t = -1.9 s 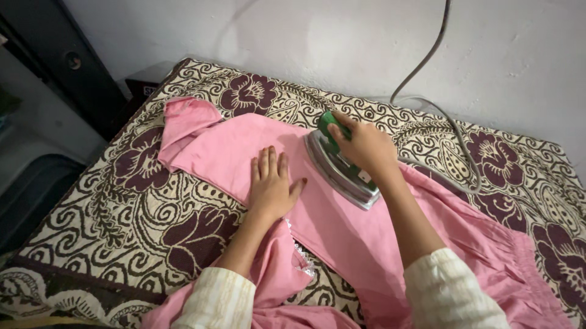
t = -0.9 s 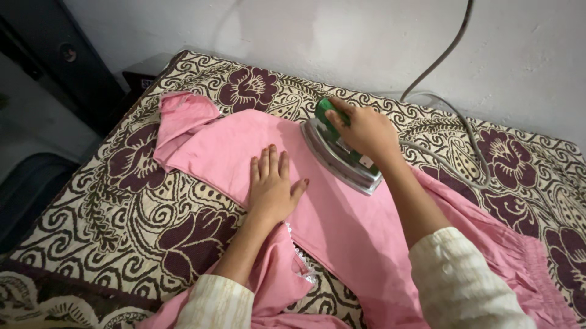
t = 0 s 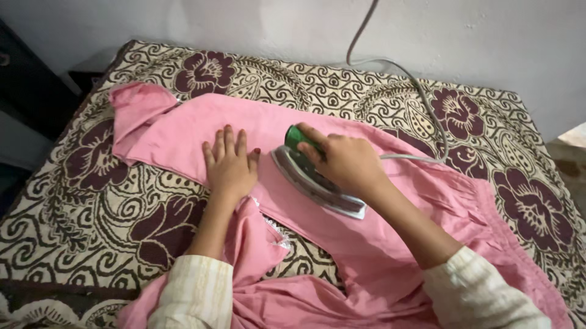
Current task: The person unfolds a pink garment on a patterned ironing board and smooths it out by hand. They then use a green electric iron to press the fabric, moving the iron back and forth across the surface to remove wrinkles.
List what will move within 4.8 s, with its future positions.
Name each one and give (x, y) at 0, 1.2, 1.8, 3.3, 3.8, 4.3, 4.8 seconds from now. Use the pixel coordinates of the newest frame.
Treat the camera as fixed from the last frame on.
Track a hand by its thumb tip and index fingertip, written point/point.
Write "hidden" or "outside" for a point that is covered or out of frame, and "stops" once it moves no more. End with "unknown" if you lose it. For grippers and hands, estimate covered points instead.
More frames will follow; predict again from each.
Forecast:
green electric iron: (317, 174) (366, 186) (371, 192) (344, 180) (347, 185) (352, 192) (352, 192)
pink trousers: (343, 219) (343, 219) (358, 247) (402, 229) (448, 259) stops
grey power cord: (412, 80) (412, 80) (412, 80) (412, 80) (468, 141) (501, 105) (248, 76)
left hand: (257, 150)/(240, 129) (273, 142)/(272, 132) (388, 175)/(358, 134) (362, 158)/(345, 148) (367, 166)/(353, 155) (429, 202)/(424, 196) (220, 139)/(237, 159)
right hand: (304, 149)/(302, 126) (361, 169)/(377, 134) (458, 165)/(473, 169) (420, 155)/(429, 158) (468, 162)/(465, 156) (525, 79)/(490, 73) (443, 104)/(421, 106)

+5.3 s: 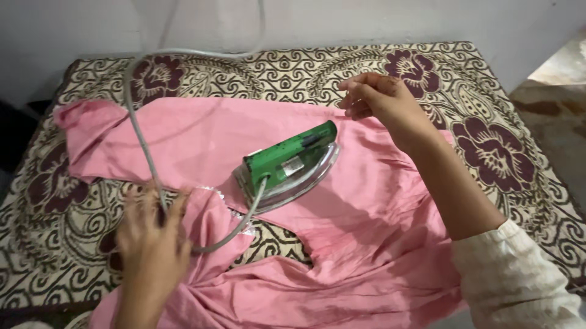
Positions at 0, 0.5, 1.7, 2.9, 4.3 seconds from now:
green electric iron: (289, 166) (289, 166) (319, 192) (336, 169) (335, 168)
pink trousers: (307, 210) (307, 210) (331, 224) (317, 218) (314, 220)
grey power cord: (130, 101) (156, 103) (249, 97) stops
left hand: (185, 240)/(180, 188) (172, 183)/(170, 158) (356, 182)/(350, 168) (378, 155)/(372, 141) (378, 155)/(371, 137)
right hand: (355, 84)/(342, 89) (354, 90)/(344, 90) (428, 137)/(441, 130) (411, 244)/(388, 224) (463, 200)/(492, 174)

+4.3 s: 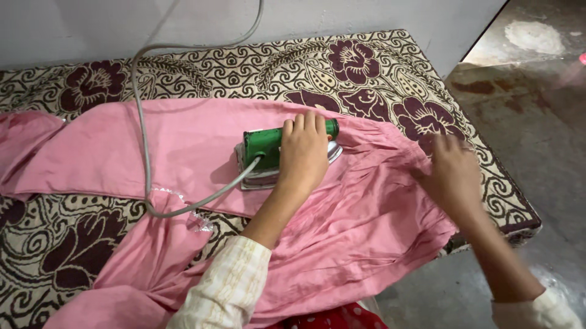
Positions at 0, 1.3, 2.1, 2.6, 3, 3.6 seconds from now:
green electric iron: (286, 153) (315, 170) (319, 175) (317, 178) (297, 173) (298, 170)
pink trousers: (279, 208) (283, 208) (283, 212) (278, 210) (272, 204) (269, 202)
left hand: (327, 136)/(318, 119) (362, 162)/(356, 143) (367, 164)/(362, 148) (363, 170)/(357, 152) (337, 162)/(334, 139) (338, 158)/(334, 139)
right hand: (410, 170)/(432, 142) (405, 170)/(408, 164) (408, 157)/(420, 146) (360, 109)/(355, 102) (343, 106)/(344, 105) (338, 97)/(347, 94)

